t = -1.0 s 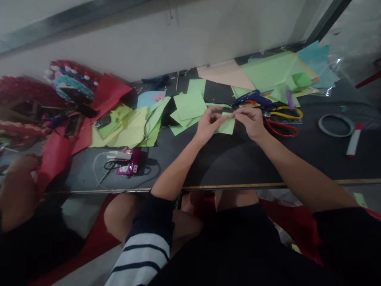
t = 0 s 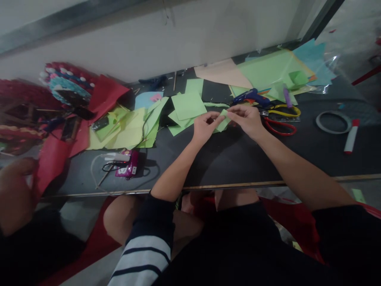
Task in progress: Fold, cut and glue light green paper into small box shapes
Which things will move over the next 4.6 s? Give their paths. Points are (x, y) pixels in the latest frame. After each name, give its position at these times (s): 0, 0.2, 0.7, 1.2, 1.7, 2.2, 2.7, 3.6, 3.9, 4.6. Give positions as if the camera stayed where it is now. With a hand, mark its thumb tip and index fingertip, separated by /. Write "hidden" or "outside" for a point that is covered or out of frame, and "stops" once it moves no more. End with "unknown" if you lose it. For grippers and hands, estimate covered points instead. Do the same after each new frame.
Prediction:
light green paper strip: (223, 116) (224, 116) (223, 113) (223, 113) (227, 109) (228, 107) (227, 113) (227, 122) (229, 122) (232, 127)
left hand: (224, 116)/(221, 119) (226, 116)/(223, 116) (217, 109)/(216, 113) (219, 110)/(218, 119) (219, 108)/(215, 118) (214, 108)/(207, 118) (217, 116)/(216, 117) (227, 121)/(228, 124) (233, 124)/(231, 124) (238, 128)/(235, 125)
right hand: (222, 114)/(225, 115) (224, 111)/(229, 113) (222, 113)/(232, 112) (227, 110)/(227, 110) (227, 111)/(227, 117) (231, 107)/(236, 112) (238, 101)/(243, 108) (225, 114)/(230, 118) (225, 114)/(232, 117) (227, 109)/(233, 112)

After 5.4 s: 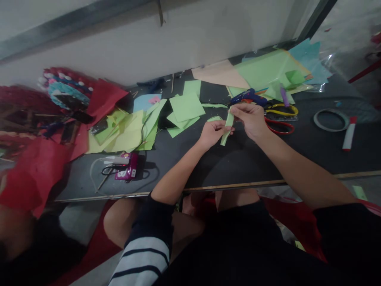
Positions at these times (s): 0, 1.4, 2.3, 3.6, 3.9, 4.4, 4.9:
light green paper strip: (228, 126) (227, 127) (234, 110) (225, 111) (222, 107) (216, 112) (212, 106)
left hand: (232, 127)/(233, 126) (233, 132)/(235, 132) (225, 120)/(230, 126) (209, 116)/(214, 117) (208, 117)/(210, 116) (203, 107)/(203, 106) (217, 111)/(223, 115)
right hand: (227, 108)/(230, 110) (225, 109)/(228, 111) (244, 95)/(242, 97) (231, 106)/(231, 112) (229, 110)/(227, 107) (221, 114)/(224, 119) (214, 126)/(218, 129)

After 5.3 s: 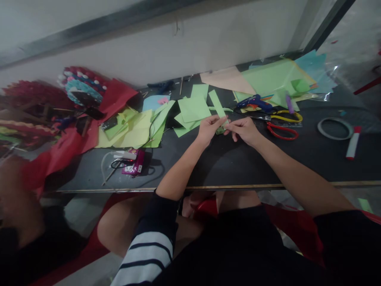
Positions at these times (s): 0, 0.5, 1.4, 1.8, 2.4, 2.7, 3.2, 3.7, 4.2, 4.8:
light green paper strip: (218, 108) (223, 119) (225, 138) (216, 128) (218, 130) (217, 130) (233, 118) (233, 121) stops
left hand: (231, 116)/(225, 123) (228, 116)/(222, 121) (232, 120)/(230, 122) (208, 109)/(211, 108) (212, 108)/(215, 112) (213, 109)/(214, 113) (225, 118)/(224, 114) (231, 123)/(232, 129) (239, 125)/(230, 134) (241, 124)/(233, 133)
right hand: (220, 127)/(223, 132) (227, 117)/(230, 128) (221, 124)/(228, 129) (216, 137)/(221, 139) (221, 132)/(218, 129) (221, 135)/(214, 131) (229, 119)/(233, 126) (240, 107)/(242, 122) (229, 117)/(231, 120) (231, 117)/(229, 112)

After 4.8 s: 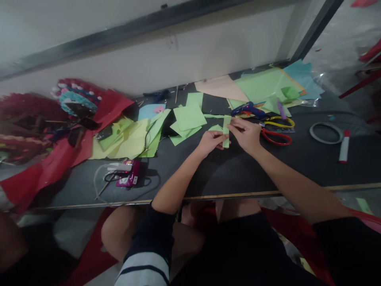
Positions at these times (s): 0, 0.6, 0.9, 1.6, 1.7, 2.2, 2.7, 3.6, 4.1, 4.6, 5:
left hand: (236, 132)/(229, 140) (224, 126)/(225, 134) (217, 123)/(224, 130) (223, 125)/(227, 125) (224, 126)/(227, 126) (224, 131)/(228, 131) (220, 128)/(220, 123) (223, 128)/(224, 127) (222, 128)/(225, 127) (220, 130)/(224, 131) (220, 128)/(223, 129)
right hand: (226, 125)/(224, 120) (223, 131)/(216, 134) (222, 131)/(215, 130) (226, 130)/(215, 127) (227, 130)/(215, 127) (226, 122)/(225, 121) (224, 125)/(225, 124) (223, 122)/(228, 126) (222, 122)/(230, 128) (219, 132)/(222, 131) (219, 128)/(224, 129)

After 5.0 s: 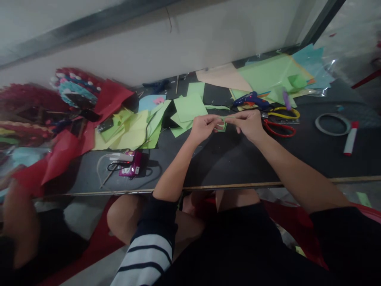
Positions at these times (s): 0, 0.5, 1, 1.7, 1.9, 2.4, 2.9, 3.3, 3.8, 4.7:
light green paper strip: (223, 118) (223, 119) (224, 119) (224, 116) (226, 118) (225, 113) (235, 111) (226, 120) (226, 116) (226, 117)
left hand: (222, 119)/(224, 120) (219, 120)/(223, 120) (221, 120)/(225, 120) (218, 117)/(220, 114) (221, 119)/(221, 115) (221, 119)/(220, 117) (223, 120)/(222, 121) (227, 120)/(223, 121) (223, 119)/(223, 124) (227, 121)/(228, 120)
right hand: (220, 119)/(226, 120) (221, 117)/(225, 118) (224, 119)/(226, 118) (223, 124)/(223, 111) (222, 122)/(224, 115) (226, 118)/(228, 113) (232, 107)/(229, 114) (226, 115)/(229, 124) (225, 113)/(231, 120) (220, 118)/(228, 119)

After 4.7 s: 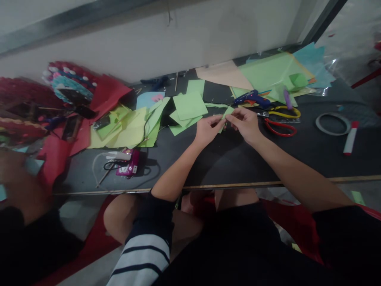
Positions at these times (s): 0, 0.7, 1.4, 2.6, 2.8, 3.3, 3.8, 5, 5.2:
left hand: (227, 120)/(228, 119) (224, 122)/(223, 130) (230, 120)/(225, 127) (223, 121)/(227, 120) (224, 121)/(228, 120) (227, 121)/(226, 119) (227, 120)/(222, 113) (231, 117)/(229, 114) (231, 116)/(228, 115)
right hand: (220, 116)/(228, 117) (219, 119)/(229, 123) (225, 116)/(225, 117) (222, 118)/(224, 119) (223, 118)/(225, 119) (225, 114)/(229, 118) stops

